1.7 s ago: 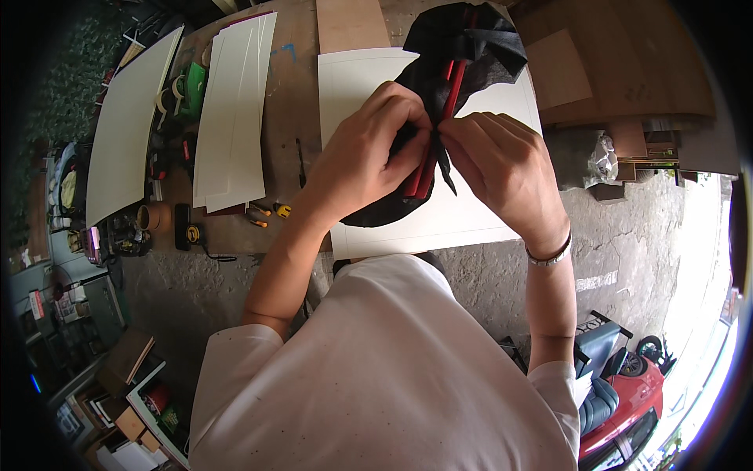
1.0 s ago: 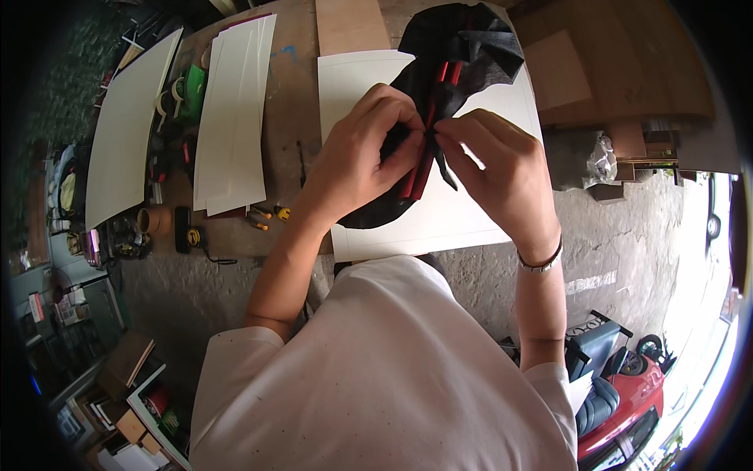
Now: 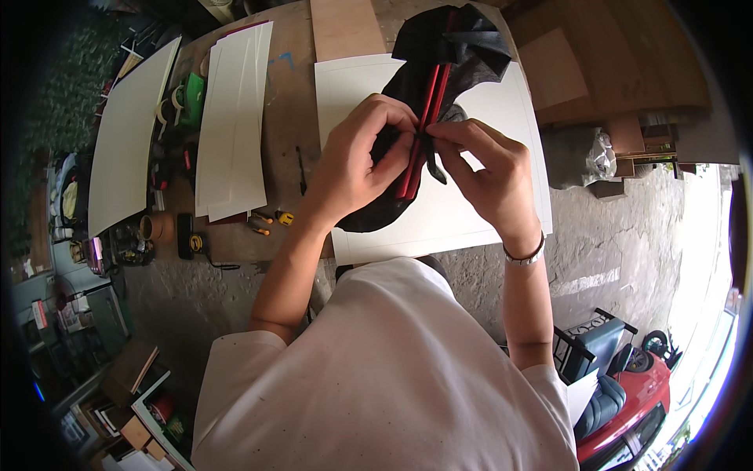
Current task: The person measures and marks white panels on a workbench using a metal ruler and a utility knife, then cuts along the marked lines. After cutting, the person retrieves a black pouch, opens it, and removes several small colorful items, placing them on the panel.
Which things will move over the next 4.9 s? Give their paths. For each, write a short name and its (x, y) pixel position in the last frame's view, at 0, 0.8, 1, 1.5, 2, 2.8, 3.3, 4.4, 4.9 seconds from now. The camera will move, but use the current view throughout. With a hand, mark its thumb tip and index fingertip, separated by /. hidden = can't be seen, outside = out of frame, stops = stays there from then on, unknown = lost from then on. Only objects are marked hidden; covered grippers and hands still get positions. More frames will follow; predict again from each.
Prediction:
black fabric bag: (414, 89) (412, 90) (413, 91) (410, 89) (407, 91) (405, 93) (408, 101) (421, 97) (432, 102)
red university folder: (429, 108) (421, 92) (424, 96) (415, 92) (412, 84) (408, 89) (411, 95) (431, 89) (451, 112)
left hand: (406, 136)/(407, 130) (410, 131)/(408, 123) (412, 137)/(412, 123) (405, 135)/(409, 125) (396, 132)/(398, 121) (391, 133)/(392, 123) (396, 128)/(398, 119) (408, 131)/(408, 120) (427, 146)/(428, 133)
right hand: (445, 143)/(437, 127) (429, 137)/(432, 128) (435, 134)/(438, 126) (423, 135)/(427, 124) (424, 131)/(422, 119) (420, 130)/(418, 122) (427, 131)/(425, 122) (440, 126)/(442, 112) (477, 144)/(475, 134)

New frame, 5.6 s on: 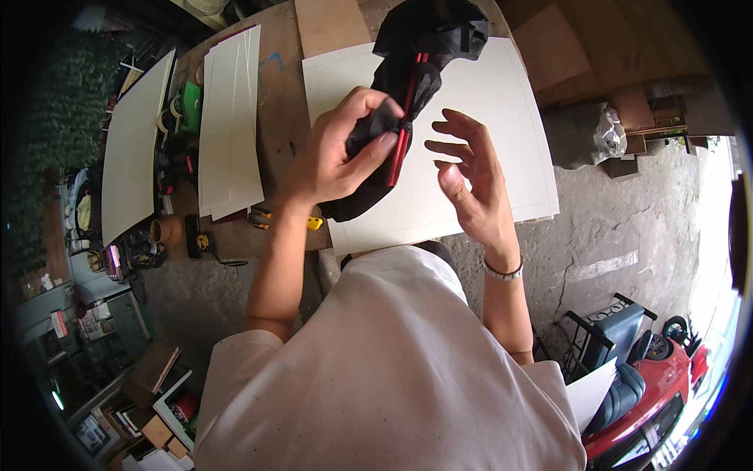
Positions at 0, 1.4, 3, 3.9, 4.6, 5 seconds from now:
black fabric bag: (398, 94) (458, 155) (442, 170) (361, 144) (338, 159) (325, 185)
red university folder: (407, 112) (510, 181) (481, 185) (538, 158) (478, 136) (478, 136)
left hand: (390, 136)/(394, 116) (535, 213)/(535, 168) (561, 58)/(518, 48) (256, 14)/(256, 24) (291, 58)/(313, 5) (207, 258)/(237, 99)
right hand: (427, 172)/(448, 117) (516, 174)/(521, 161) (494, 252)/(508, 224) (565, 224)/(572, 216) (384, 181)/(394, 149) (393, 197)/(400, 187)

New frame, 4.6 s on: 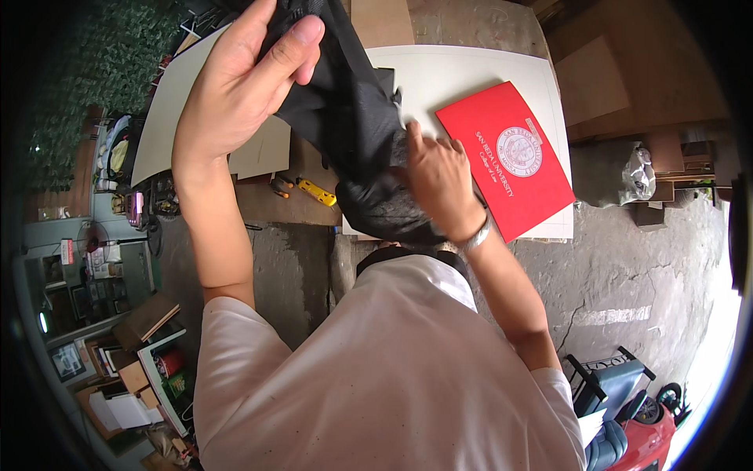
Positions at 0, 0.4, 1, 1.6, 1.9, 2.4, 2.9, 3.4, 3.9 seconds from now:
black fabric bag: (347, 118) (357, 130) (322, 180) (247, 167) (264, 163) (274, 157) (334, 171) (301, 146) (244, 51)
small bundle of blue patches: hidden hidden hidden (304, 172) (399, 101) (399, 115) stops
large stack of colorful patches: hidden hidden hidden hidden hidden hidden hidden (328, 186) (487, 144)
left hand: (302, 15)/outside (208, 130)/(269, 48) (165, 234)/(233, 132) (153, 195)/(215, 137) (152, 213)/(213, 183) (174, 214)/(227, 189) (221, 237)/(280, 211) (232, 135)/(243, 101) (154, 36)/(154, 19)
right hand: (395, 160)/(409, 131) (392, 163)/(399, 154) (324, 153)/(326, 147) (329, 220)/(321, 152) (398, 111)/(426, 82) (312, 182)/(316, 175) (326, 209)/(324, 184) (341, 204)/(334, 162) (492, 156)/(506, 142)

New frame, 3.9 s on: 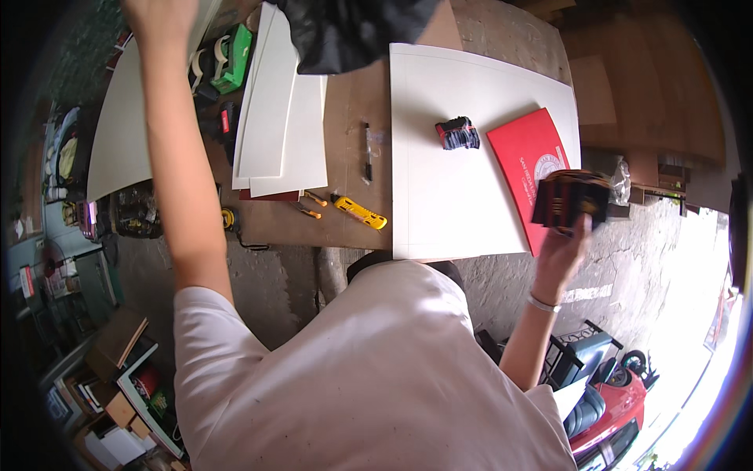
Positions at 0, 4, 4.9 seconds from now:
black fabric bag: (353, 26) (309, 116) (309, 116)
red university folder: (532, 167) (532, 180) (545, 180)
large stack of colorful patches: (572, 200) (389, 164) (251, 16)
right hand: (583, 218)/(582, 199) (529, 251)/(524, 256) (560, 248)/(560, 239)

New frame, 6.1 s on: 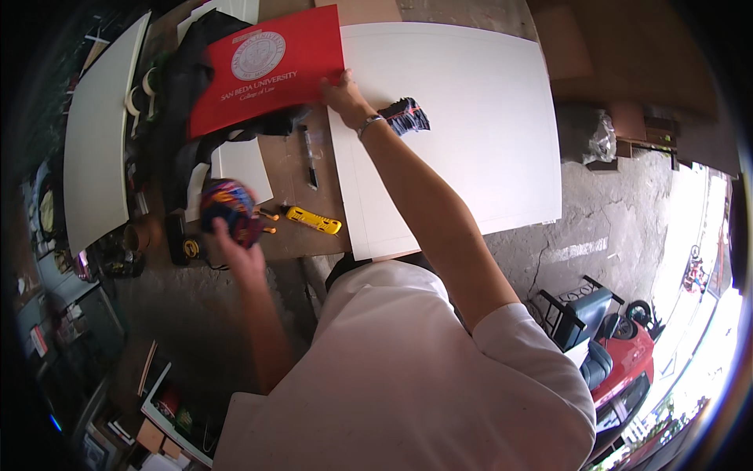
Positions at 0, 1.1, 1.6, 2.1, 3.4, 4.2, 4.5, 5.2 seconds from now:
small bundle of blue patches: (406, 117) (295, 144) (291, 152) stops
large stack of colorful patches: (231, 211) (346, 245) (382, 238) (403, 233) (395, 244) (398, 255) (385, 253) (319, 265)
small blue band: hidden hidden hidden hidden (404, 234) (406, 255) (421, 281) (314, 190)
left hand: (213, 218)/(219, 204) (325, 264)/(332, 237) (374, 238)/(366, 217) (396, 223)/(396, 209) (370, 241)/(388, 221) (372, 261)/(385, 239) (360, 264)/(367, 240) (295, 282)/(303, 257)
right hand: (324, 78)/(336, 74) (300, 156)/(298, 113) (407, 238)/(401, 230) (443, 246)/(436, 243) (449, 250)/(449, 246) (450, 278)/(453, 276) (440, 287)/(439, 287) (314, 180)/(315, 172)

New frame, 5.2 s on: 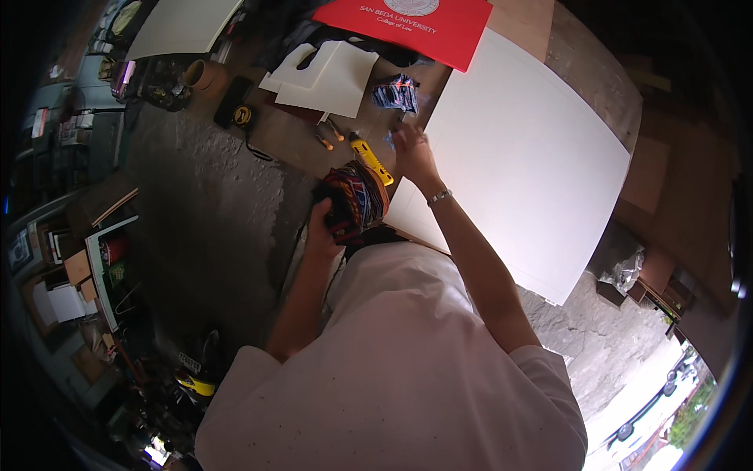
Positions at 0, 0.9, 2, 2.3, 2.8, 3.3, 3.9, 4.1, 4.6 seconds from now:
large stack of colorful patches: (353, 201) (425, 220) (431, 216) (426, 200) (470, 198) (492, 217) (487, 223) (483, 220) (477, 211)
round red and orange patch: hidden hidden (507, 152) (504, 124) (504, 102) stops
left hand: (322, 201)/(343, 185) (391, 198)/(437, 188) (393, 203)/(420, 192) (390, 185)/(420, 173) (418, 179)/(458, 164) (447, 204)/(479, 180) (446, 214)/(476, 181) (440, 211)/(473, 182) (426, 199)/(461, 175)
right hand: (398, 130)/(402, 125) (466, 226)/(463, 219) (527, 149)/(516, 150) (525, 121)/(517, 119) (501, 221)/(511, 210) (518, 237)/(535, 222) (515, 239)/(527, 231) (510, 237)/(525, 228) (506, 228)/(513, 226)

